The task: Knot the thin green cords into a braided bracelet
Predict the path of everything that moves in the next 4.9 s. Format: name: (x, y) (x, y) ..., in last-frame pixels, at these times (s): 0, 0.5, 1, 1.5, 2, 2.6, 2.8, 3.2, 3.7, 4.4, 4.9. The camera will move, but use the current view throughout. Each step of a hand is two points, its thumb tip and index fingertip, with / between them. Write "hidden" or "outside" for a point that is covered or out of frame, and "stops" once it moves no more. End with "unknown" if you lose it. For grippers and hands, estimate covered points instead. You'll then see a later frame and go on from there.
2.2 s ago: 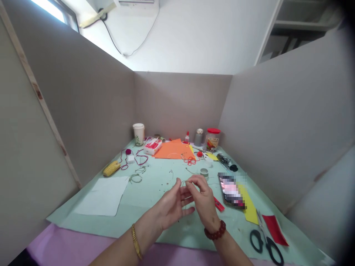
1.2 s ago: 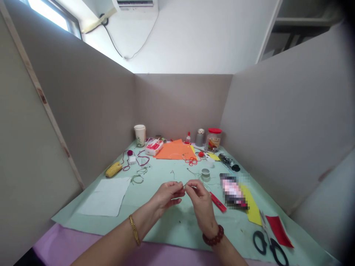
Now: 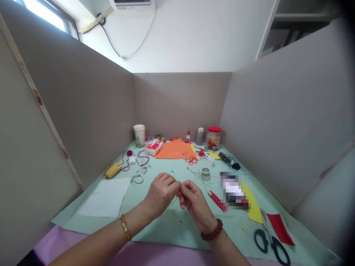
thin green braided cord: (181, 186) (182, 191) (181, 192) (181, 191) (182, 192) (181, 193) (181, 194) (179, 193) (176, 187) (175, 179) (174, 179)
left hand: (179, 187)/(179, 193) (181, 190)/(184, 194) (179, 191)/(179, 194) (180, 188)/(178, 190) (180, 189)/(179, 194) (179, 189)/(178, 193) (180, 189)/(178, 193) (180, 187)/(177, 192) (176, 181)/(173, 185) (169, 169)/(169, 172) (172, 171)/(173, 174)
right hand: (182, 184)/(182, 190) (183, 188)/(184, 195) (181, 190)/(184, 196) (183, 187)/(184, 194) (183, 188)/(184, 194) (183, 193)/(184, 197) (183, 193)/(184, 197) (181, 190)/(182, 194) (178, 184)/(178, 188) (176, 173)/(177, 176) (177, 173)/(177, 176)

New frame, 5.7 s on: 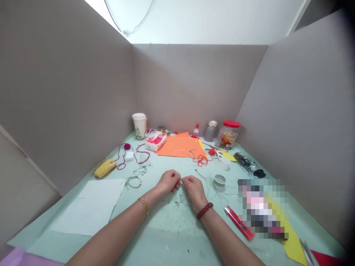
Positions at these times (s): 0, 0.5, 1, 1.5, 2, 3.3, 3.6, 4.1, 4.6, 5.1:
left hand: (181, 176)/(179, 180) (180, 176)/(179, 180) (182, 184)/(186, 181) (179, 182)/(183, 182) (178, 181)/(182, 182) (182, 183)/(183, 183) (181, 182)/(182, 182) (183, 186)/(178, 187) unknown
right hand: (184, 179)/(184, 183) (184, 182)/(184, 184) (184, 181)/(184, 185) (185, 183)/(185, 187) (185, 185)/(185, 189) (185, 185)/(186, 190) (185, 185)/(186, 191) (183, 185)/(183, 191) (184, 186)/(182, 192) (183, 187)/(179, 192)

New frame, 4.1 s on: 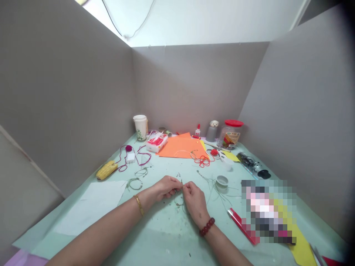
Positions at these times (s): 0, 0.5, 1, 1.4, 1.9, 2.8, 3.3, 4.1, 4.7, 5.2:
thin green braided cord: (182, 187) (182, 187) (182, 187) (183, 191) (185, 201) (186, 204) (183, 199) (183, 191) (184, 199) (183, 199)
right hand: (185, 186)/(185, 192) (185, 187)/(184, 194) (184, 189)/(181, 193) (186, 192)/(184, 199) (188, 210)/(190, 214) (204, 216)/(206, 221) (193, 193)/(192, 193) (187, 197)/(186, 199) (192, 195)/(192, 198) (186, 201)/(191, 206)

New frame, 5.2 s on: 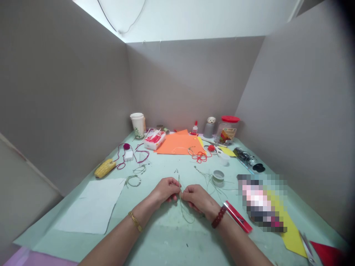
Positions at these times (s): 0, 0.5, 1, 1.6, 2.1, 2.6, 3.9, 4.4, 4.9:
thin green braided cord: (180, 194) (180, 193) (181, 188) (181, 190) (181, 191) (182, 192) (179, 186) stops
left hand: (181, 191)/(180, 187) (179, 190)/(179, 186) (171, 190)/(174, 184) (175, 186)/(175, 187) (176, 192)/(174, 195) (184, 201)/(181, 205) (174, 179)/(176, 182) (176, 179)/(177, 182) (172, 180)/(174, 182)
right hand: (183, 196)/(188, 200) (182, 195)/(187, 199) (187, 192)/(189, 195) (189, 199)/(186, 203) (192, 205)/(192, 211) (195, 181)/(193, 180) (185, 185)/(183, 191) (185, 185)/(184, 191) (185, 190)/(183, 196)

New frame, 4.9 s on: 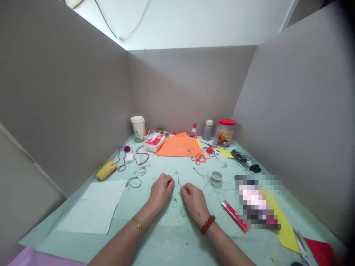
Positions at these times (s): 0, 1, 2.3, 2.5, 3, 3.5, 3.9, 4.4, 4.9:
left hand: (171, 181)/(173, 183) (181, 187)/(180, 190) (181, 189)/(180, 188) (180, 189)/(180, 187) (180, 191)/(180, 186) (180, 189)/(179, 188) (182, 183)/(178, 189) stops
right hand: (185, 190)/(183, 197) (198, 207)/(200, 217) (187, 186)/(185, 189) (182, 189)/(182, 192) (181, 184)/(182, 189) (180, 184)/(183, 186) (181, 187)/(183, 187) stops

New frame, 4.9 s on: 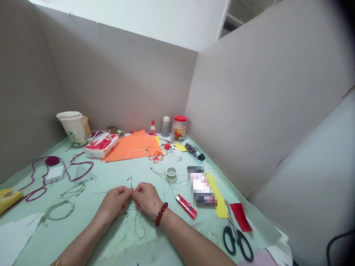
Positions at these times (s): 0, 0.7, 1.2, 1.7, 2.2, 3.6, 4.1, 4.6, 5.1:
thin green braided cord: (133, 194) (133, 200) (134, 205) (135, 208) (133, 208) (133, 204) (133, 204) (134, 204) (131, 201)
black-handled scissors: (234, 228) (234, 228) (234, 228) (232, 229) hidden (141, 193) (144, 197) (152, 199) (135, 197)
left hand: (136, 188)/(129, 198) (133, 193)/(132, 197) (133, 193)/(131, 198) (133, 195)/(131, 199) (134, 194)/(127, 202) (133, 196)/(128, 202) stops
right hand: (135, 195)/(135, 197) (143, 211)/(141, 218) (182, 213)/(180, 214) (228, 237)/(231, 233) unknown

